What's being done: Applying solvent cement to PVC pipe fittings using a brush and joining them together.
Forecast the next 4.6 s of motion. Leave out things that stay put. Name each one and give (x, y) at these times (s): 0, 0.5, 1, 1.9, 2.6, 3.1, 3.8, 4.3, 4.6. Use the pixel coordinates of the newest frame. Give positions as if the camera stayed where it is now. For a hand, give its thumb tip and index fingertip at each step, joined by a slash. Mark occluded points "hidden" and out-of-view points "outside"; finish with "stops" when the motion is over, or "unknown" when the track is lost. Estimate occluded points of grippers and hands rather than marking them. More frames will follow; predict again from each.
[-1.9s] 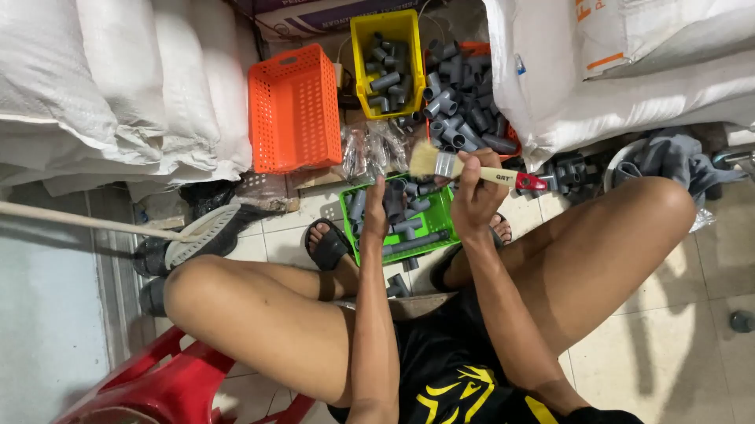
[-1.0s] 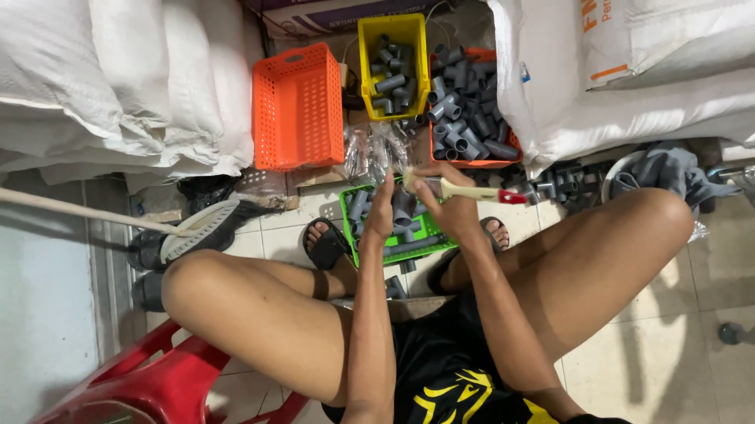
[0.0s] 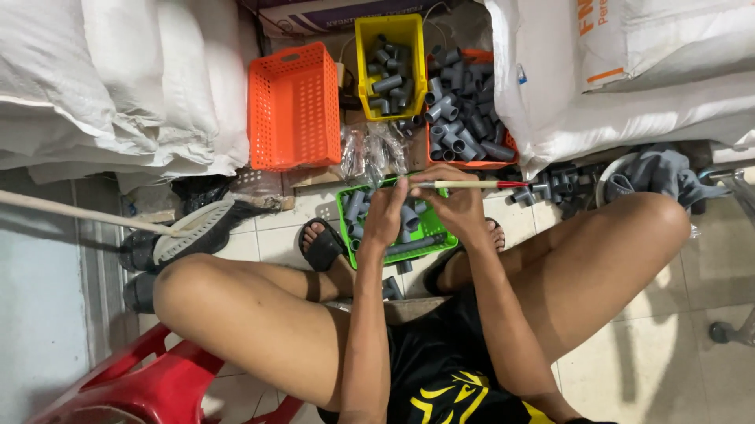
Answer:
paintbrush with cream and red handle: (466, 185) (430, 203) (418, 213) (439, 207) (442, 186) (432, 203) (426, 205) (448, 197) (445, 201)
gray PVC tee fitting: (407, 205) (393, 207) (369, 200) (385, 181) (398, 186) (392, 195) (372, 187) (397, 196) (394, 200)
left hand: (403, 179)/(405, 218) (378, 167)/(391, 182) (343, 177)/(359, 187) (366, 160)/(387, 169) (387, 172)/(406, 170) (384, 176)/(394, 205) (347, 170)/(352, 168) (385, 170)/(413, 181) (372, 169)/(403, 179)
right hand: (408, 191)/(410, 180) (385, 188)/(386, 183) (385, 198)/(386, 193) (401, 186)/(399, 181) (401, 165)/(403, 163) (400, 181)/(403, 182) (383, 198)/(383, 194) (396, 175)/(399, 172) (415, 172)/(412, 168)

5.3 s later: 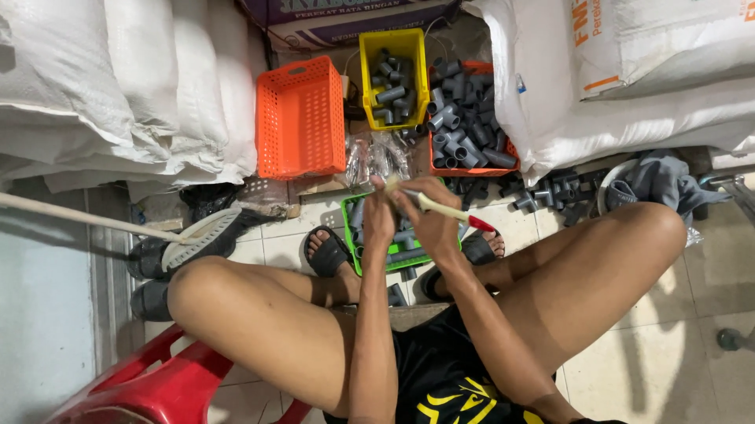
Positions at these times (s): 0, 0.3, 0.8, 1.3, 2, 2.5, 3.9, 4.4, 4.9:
paintbrush with cream and red handle: (441, 208) (450, 205) (434, 221) (455, 200) (436, 204) (450, 204) (459, 196) (449, 204) (441, 196)
gray PVC tee fitting: (395, 203) (399, 209) (388, 193) (403, 207) (380, 192) (398, 205) (396, 198) (378, 180) (383, 177)
left hand: (373, 181)/(407, 200) (376, 174)/(408, 203) (367, 174)/(364, 175) (377, 171)/(411, 205) (382, 190)/(375, 192) (371, 188)/(385, 182) (373, 177)/(403, 198) (358, 177)/(365, 164) (370, 168)/(366, 161)
right hand: (393, 192)/(395, 186) (405, 184)/(408, 175) (388, 203)/(389, 201) (407, 187)/(410, 179) (394, 212)/(397, 196) (403, 189)/(410, 183) (415, 192)/(420, 178) (397, 202)/(409, 183) (401, 192)/(404, 183)

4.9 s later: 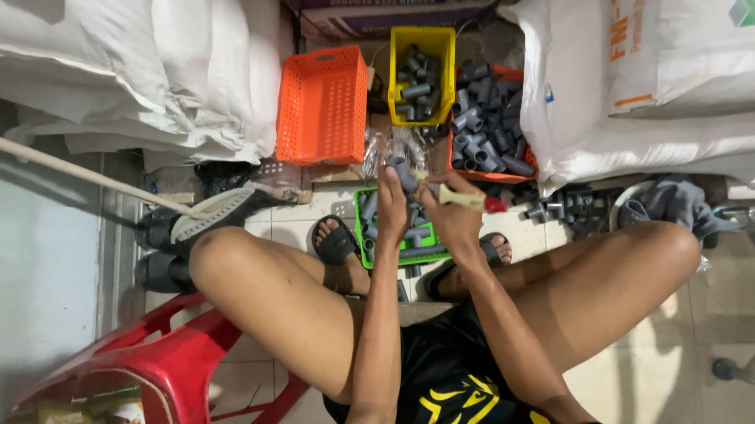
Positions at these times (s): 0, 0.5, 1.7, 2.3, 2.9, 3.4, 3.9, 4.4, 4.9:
paintbrush with cream and red handle: (460, 199) (460, 212) (467, 209) (461, 211) (471, 216) (472, 211) (454, 219) (455, 210) (445, 200)
gray PVC tee fitting: (402, 175) (406, 185) (413, 189) (416, 194) (416, 199) (418, 193) (413, 189) (406, 184) (400, 191)
left hand: (392, 164)/(387, 158) (380, 170)/(407, 161) (400, 173)/(410, 180) (405, 174)/(408, 176) (404, 171)/(407, 179) (414, 166)/(424, 175) (401, 167)/(428, 170) (391, 164)/(423, 165) (385, 177)/(411, 190)
right hand: (420, 192)/(424, 183) (427, 189)/(427, 185) (430, 195)/(428, 190) (430, 189)/(432, 186) (429, 198)/(434, 194) (422, 199)/(427, 192) (402, 198)/(402, 195) (412, 197)/(415, 198) (406, 207)/(410, 201)

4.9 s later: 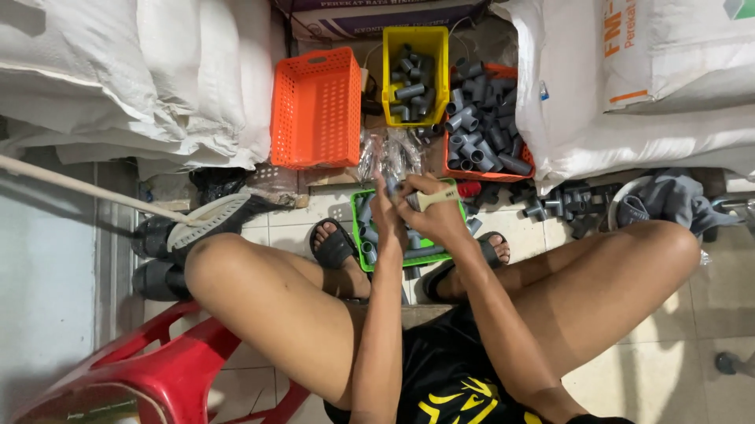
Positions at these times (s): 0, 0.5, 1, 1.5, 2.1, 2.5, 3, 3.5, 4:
paintbrush with cream and red handle: (439, 197) (452, 192) (452, 198) (455, 197) (455, 191) (458, 196) (453, 178) (451, 187) (453, 195)
left hand: (379, 175)/(405, 189) (380, 171)/(407, 188) (382, 173)/(401, 187) (392, 180)/(404, 190) (399, 177)/(412, 191) (376, 173)/(398, 172) (381, 172)/(400, 171) (397, 176)/(407, 179) (386, 170)/(380, 163)
right hand: (400, 205)/(403, 199) (418, 210)/(418, 203) (413, 212)/(414, 205) (422, 198)/(424, 188) (416, 185)/(419, 180) (418, 187)/(419, 188) (418, 182)/(418, 174) (411, 181)/(412, 172) (408, 197)/(413, 184)

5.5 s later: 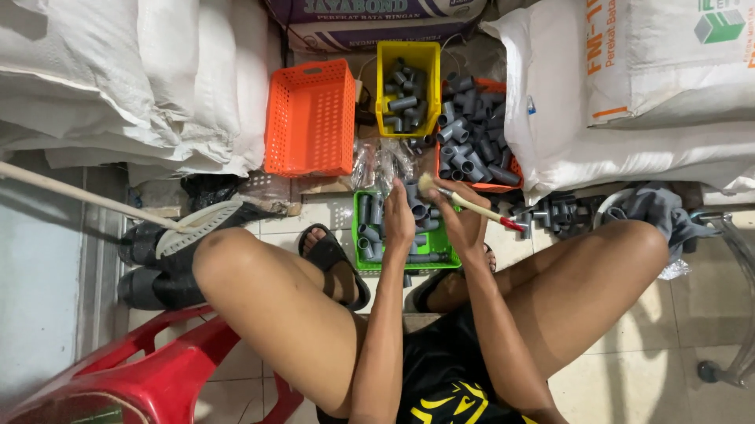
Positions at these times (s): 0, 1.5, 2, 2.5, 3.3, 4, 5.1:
paintbrush with cream and red handle: (470, 205) (459, 212) (454, 212) (448, 220) (447, 217) (439, 210) (457, 213)
gray PVC tee fitting: (414, 201) (399, 197) (403, 204) (402, 206) (403, 201) (405, 188) (414, 204)
left hand: (395, 184)/(401, 181) (430, 195)/(397, 175) (384, 186)/(416, 183) (386, 189)/(394, 194) (390, 184)/(402, 190) (395, 189)/(403, 184) (393, 186)/(414, 187)
right hand: (429, 192)/(432, 181) (418, 198)/(416, 189) (417, 195)/(415, 186) (413, 203)/(413, 197) (415, 192)/(412, 190) (407, 215)/(408, 207) (402, 219)/(416, 211)

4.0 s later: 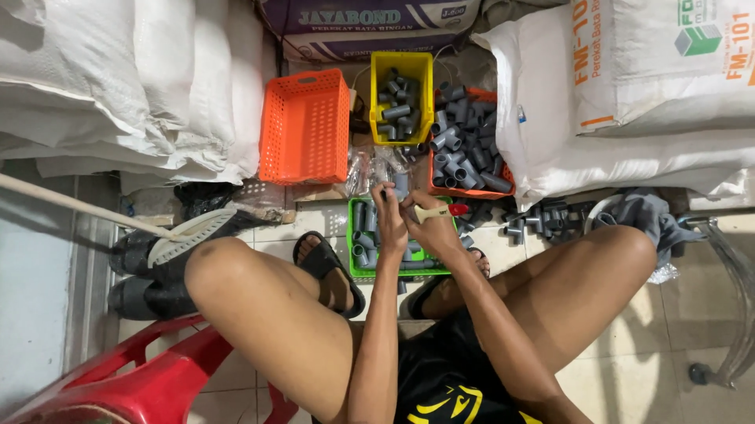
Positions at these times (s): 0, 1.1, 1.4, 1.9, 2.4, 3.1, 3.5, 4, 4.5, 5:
paintbrush with cream and red handle: (433, 212) (450, 215) (496, 191) (480, 209) (482, 215) (456, 223) (453, 226) (436, 218) (436, 213) (445, 209)
gray PVC tee fitting: (399, 191) (408, 206) (469, 168) hidden hidden hidden hidden hidden hidden hidden
gray PVC tee fitting: hidden hidden (412, 250) (404, 244) (414, 239) (421, 224) (414, 216) (404, 218) (405, 210) (410, 209)
left hand: (389, 191)/(397, 186) (387, 188)/(408, 189) (381, 193)/(398, 190) (423, 240)/(407, 227) (409, 223)/(419, 226) (418, 202)/(423, 215) (404, 194)/(402, 206) (392, 199)/(409, 218) (396, 196)/(407, 203) (398, 191)/(414, 202)
right hand: (401, 217)/(402, 209) (396, 221)/(410, 214) (467, 176)/(464, 187) (454, 206)/(452, 205) (455, 208)/(456, 205) (436, 217)/(434, 213) (432, 211)/(428, 206) (411, 215)/(412, 208) (407, 222)/(408, 217) (422, 205)/(422, 200)

